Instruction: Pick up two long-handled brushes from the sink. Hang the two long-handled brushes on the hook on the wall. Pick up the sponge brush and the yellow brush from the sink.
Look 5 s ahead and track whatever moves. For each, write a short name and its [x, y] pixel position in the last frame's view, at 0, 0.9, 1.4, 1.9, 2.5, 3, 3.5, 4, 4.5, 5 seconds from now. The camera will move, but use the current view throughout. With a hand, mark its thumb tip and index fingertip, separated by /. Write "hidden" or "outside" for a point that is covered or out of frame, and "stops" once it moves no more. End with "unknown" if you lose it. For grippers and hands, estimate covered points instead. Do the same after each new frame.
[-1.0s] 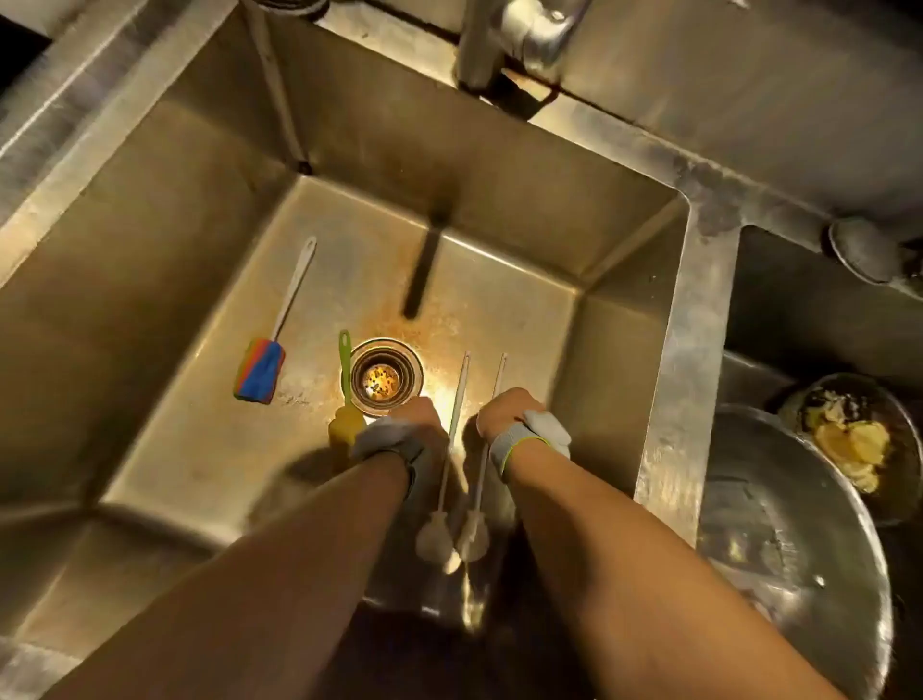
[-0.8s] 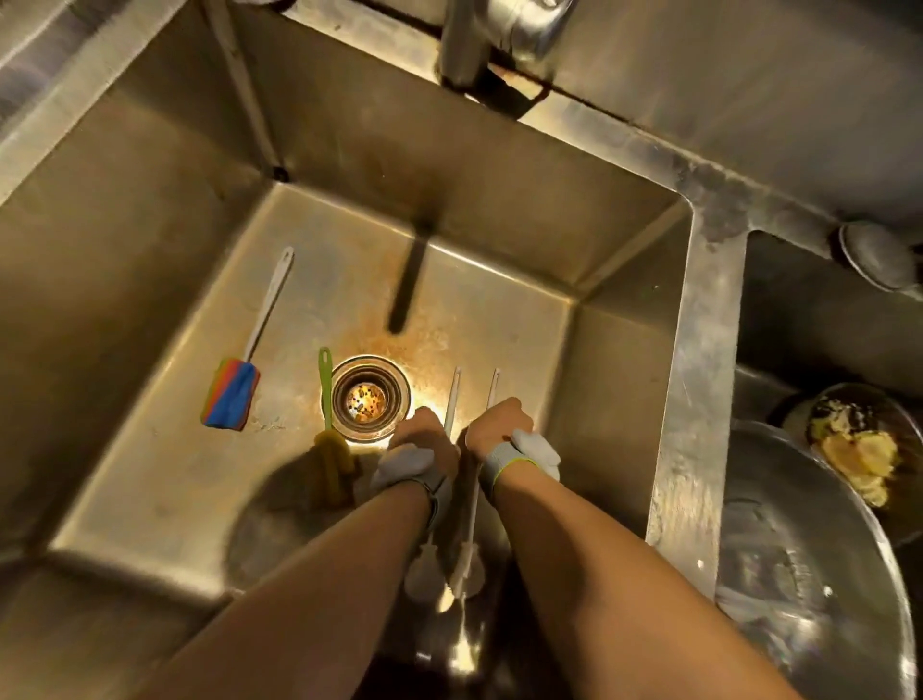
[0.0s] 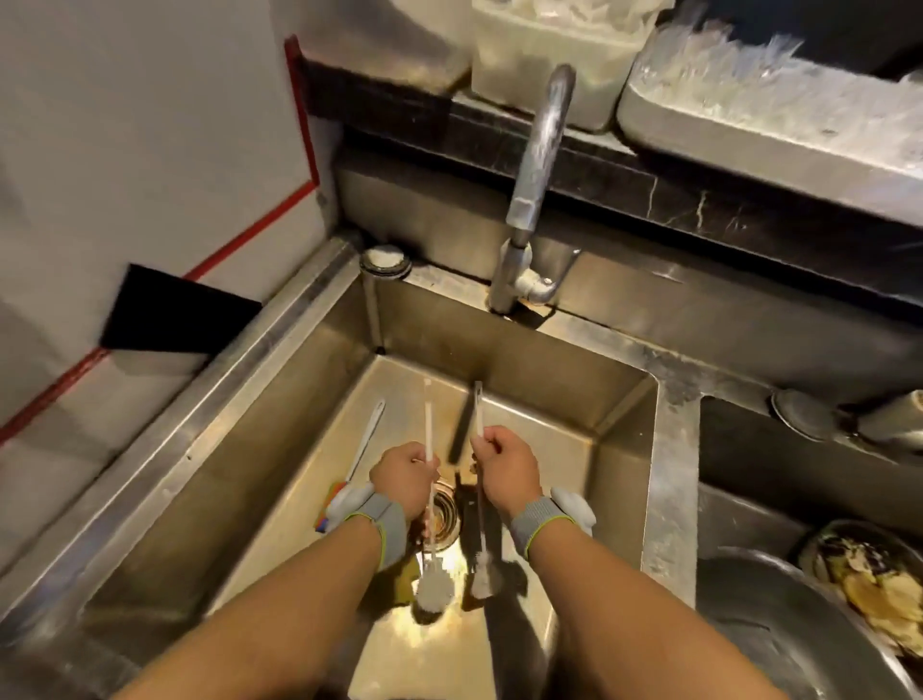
white long-handled brush: [431, 512] outside outside outside outside outside outside outside outside outside
white long-handled brush: [480, 494] outside outside outside outside outside outside stops
left hand: [436, 461]/[438, 475] outside outside outside outside outside outside outside [267, 343]/[282, 333] [357, 470]/[356, 468]
right hand: [473, 440]/[471, 452] outside outside outside outside outside outside outside [326, 362]/[334, 361] [423, 501]/[424, 511]

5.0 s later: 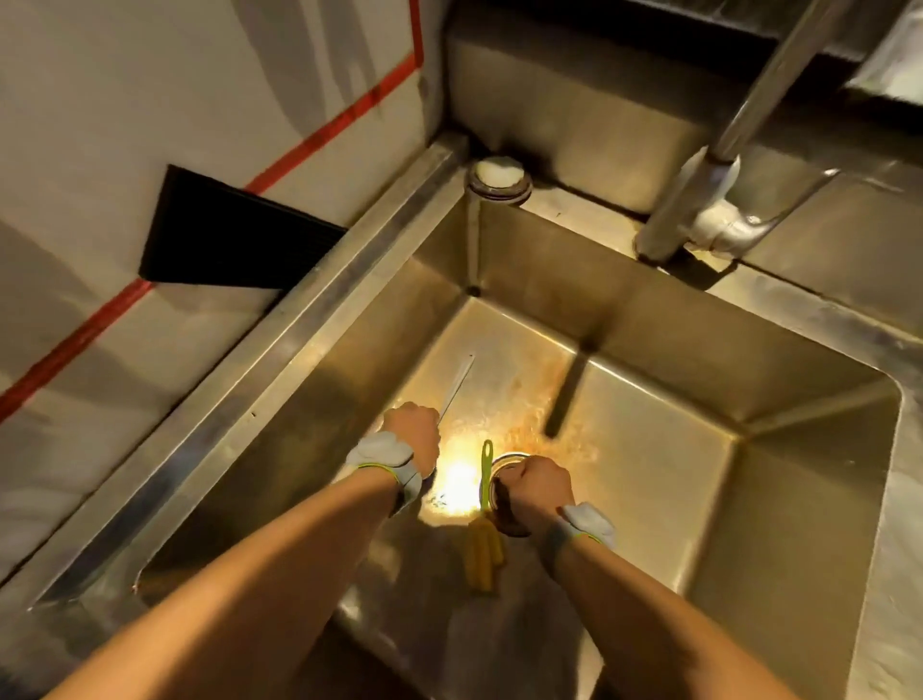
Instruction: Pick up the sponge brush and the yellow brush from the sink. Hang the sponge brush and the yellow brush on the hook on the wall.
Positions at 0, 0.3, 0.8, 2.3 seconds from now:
yellow brush with green handle: [485, 520] [487, 518] [512, 490] hidden
left hand: [434, 431]/[432, 425] [442, 409]/[428, 401] [440, 404]/[438, 380] unknown
right hand: [509, 478]/[508, 488] [480, 467]/[495, 465] [516, 443]/[509, 447] unknown

